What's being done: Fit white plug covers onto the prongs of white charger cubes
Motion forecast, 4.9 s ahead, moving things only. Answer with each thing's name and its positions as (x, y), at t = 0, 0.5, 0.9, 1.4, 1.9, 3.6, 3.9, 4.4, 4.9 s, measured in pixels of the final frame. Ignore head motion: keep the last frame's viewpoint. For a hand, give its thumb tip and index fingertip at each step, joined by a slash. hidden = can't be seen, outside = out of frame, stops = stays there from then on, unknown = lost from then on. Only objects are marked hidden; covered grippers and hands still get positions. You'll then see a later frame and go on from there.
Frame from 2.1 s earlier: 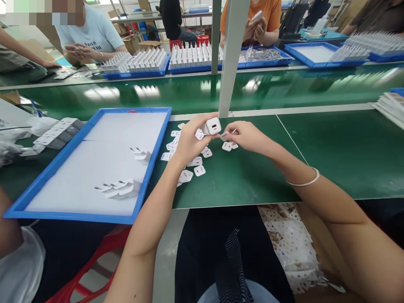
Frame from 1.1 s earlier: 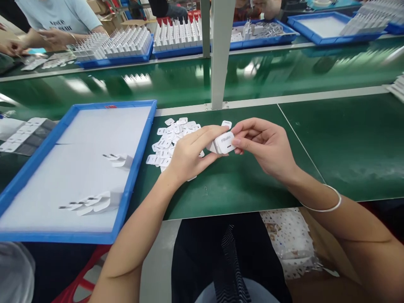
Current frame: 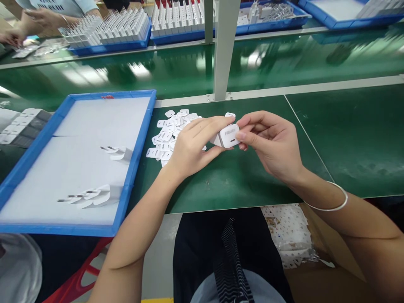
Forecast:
white charger cube: (223, 137) (224, 138) (224, 137) (225, 139) (226, 139) hidden (15, 220) (110, 182) (110, 181)
white plug cover: (230, 136) (230, 136) (229, 135) (230, 137) (230, 139) hidden (14, 215) hidden hidden
white charger cube: hidden hidden hidden hidden hidden outside (374, 116) (271, 113) (228, 147)
right hand: (237, 135)/(238, 128) (234, 136)/(240, 132) (234, 137)/(238, 131) (233, 138)/(239, 134) (231, 137)/(243, 131) (366, 103)/(393, 87) unknown

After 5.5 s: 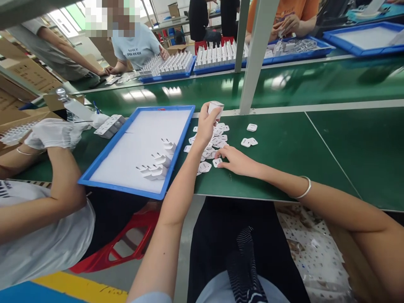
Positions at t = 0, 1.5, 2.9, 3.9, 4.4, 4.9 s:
white charger cube: (215, 109) (247, 131) (248, 137) (250, 143) (244, 143) (249, 139)
white plug cover: (217, 162) (255, 131) (255, 138) (251, 146) (244, 144) (249, 142)
left hand: (220, 101)/(219, 106) (254, 148)/(254, 131) (256, 156)/(255, 137) (260, 162)/(265, 147) (261, 157)/(253, 150) (251, 137)/(264, 143)
right hand: (218, 165)/(216, 161) (257, 134)/(254, 128) (255, 141)/(259, 132) (275, 105)/(269, 117) (258, 119)/(257, 130) (251, 127)/(252, 136)

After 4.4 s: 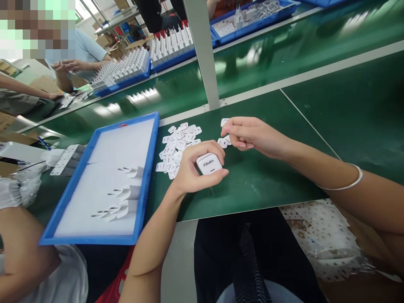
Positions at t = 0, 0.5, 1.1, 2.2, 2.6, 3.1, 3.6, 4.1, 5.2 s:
white charger cube: (208, 164) (212, 162) (210, 161) (185, 142) (187, 148) (103, 258) (126, 228) stops
white charger cube: hidden hidden hidden (402, 75) (323, 94) (280, 106) (243, 136) (180, 199) (185, 202)
left hand: (233, 178)/(223, 169) (214, 157)/(233, 159) (217, 162)/(227, 161) (188, 131)/(191, 137) (196, 155)/(186, 146) (117, 252)/(99, 249) (137, 229)/(80, 239) (187, 202)/(179, 191) (185, 212)/(183, 186)
right hand: (221, 126)/(226, 136) (217, 137)/(224, 143) (218, 160)/(225, 147) (396, 83)/(393, 80) (324, 96)/(326, 86) (284, 111)/(287, 93) (246, 143)/(246, 121) (175, 165)/(174, 159) (194, 171)/(200, 173)

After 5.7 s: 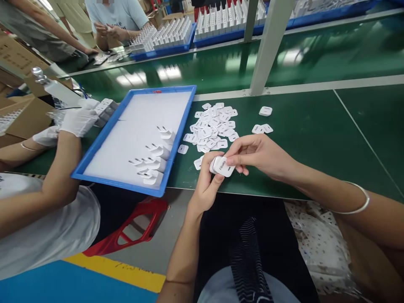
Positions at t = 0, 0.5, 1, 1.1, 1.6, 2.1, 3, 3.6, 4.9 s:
white charger cube: (218, 166) (220, 166) (220, 166) (219, 165) (220, 166) (220, 167) (221, 167) (222, 166) (216, 178)
white plug cover: (224, 167) (225, 166) (225, 166) (225, 165) (226, 166) (226, 167) (225, 166) (226, 164) (218, 178)
left hand: (221, 176)/(222, 156) (223, 176)/(226, 156) (224, 175)/(226, 156) (224, 175)/(226, 156) (225, 176)/(229, 157) (226, 177)/(229, 159) (233, 180)/(230, 156) (232, 179)/(229, 155) (232, 183)/(226, 174)
right hand: (224, 168)/(228, 164) (224, 161)/(228, 162) (225, 163)/(228, 162) (224, 165)/(228, 163) (223, 165)/(235, 160) (221, 166)/(235, 162) (221, 163)/(234, 160) (221, 162)/(233, 160) (225, 140)/(232, 154)

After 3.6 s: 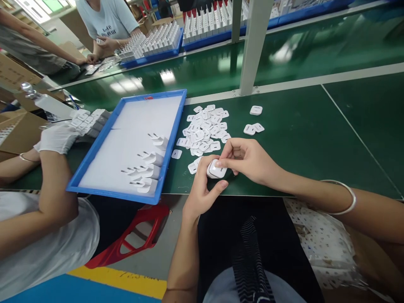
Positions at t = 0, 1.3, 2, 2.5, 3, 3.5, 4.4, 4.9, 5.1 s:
white charger cube: (215, 170) (210, 183) (200, 155) hidden hidden hidden (157, 146) stops
white plug cover: (218, 168) (211, 183) hidden hidden hidden hidden hidden hidden hidden
pair of white charger cubes: hidden hidden hidden (376, 72) (376, 72) (353, 69) (223, 163) (218, 163) (214, 161)
left hand: (225, 182)/(221, 159) (225, 187)/(219, 177) (197, 151)/(201, 152) (178, 131)/(166, 131) (183, 119)/(168, 123) (203, 135)/(195, 117) (224, 165)/(224, 149) (224, 164)/(221, 148) (223, 163)/(217, 148)
right hand: (211, 167)/(224, 163) (214, 144)/(224, 157) (225, 133)/(232, 143) (227, 129)/(234, 137) (290, 67)/(292, 65) (330, 81)/(369, 53) (219, 124)/(214, 121) (217, 109)/(215, 110) (212, 108)/(211, 106)

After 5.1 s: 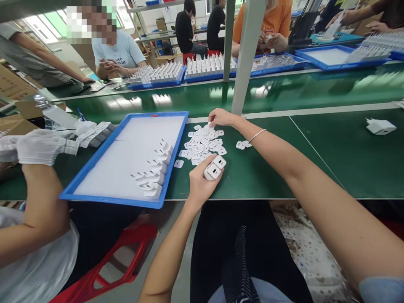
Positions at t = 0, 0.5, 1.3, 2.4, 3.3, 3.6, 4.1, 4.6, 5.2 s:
white plug cover: (210, 125) (211, 126) (224, 149) (220, 164) (221, 164) (219, 163) (228, 170) hidden hidden
white plug cover: hidden hidden hidden hidden hidden hidden (226, 154) (221, 162) (217, 170)
left hand: (222, 170)/(217, 157) (223, 169)/(218, 156) (225, 170)/(220, 157) (226, 172)/(220, 157) (226, 172)/(220, 158) (225, 172)/(218, 157) (233, 180)/(229, 164) (225, 168)/(222, 157) (225, 168)/(223, 160)
right hand: (211, 127)/(210, 125) (210, 131)/(208, 126) (221, 152)/(225, 150) (223, 164)/(227, 162) (219, 164)/(230, 158) (218, 163)/(230, 161) (224, 157)/(225, 159) (219, 163)/(224, 158) (214, 170)/(222, 164)

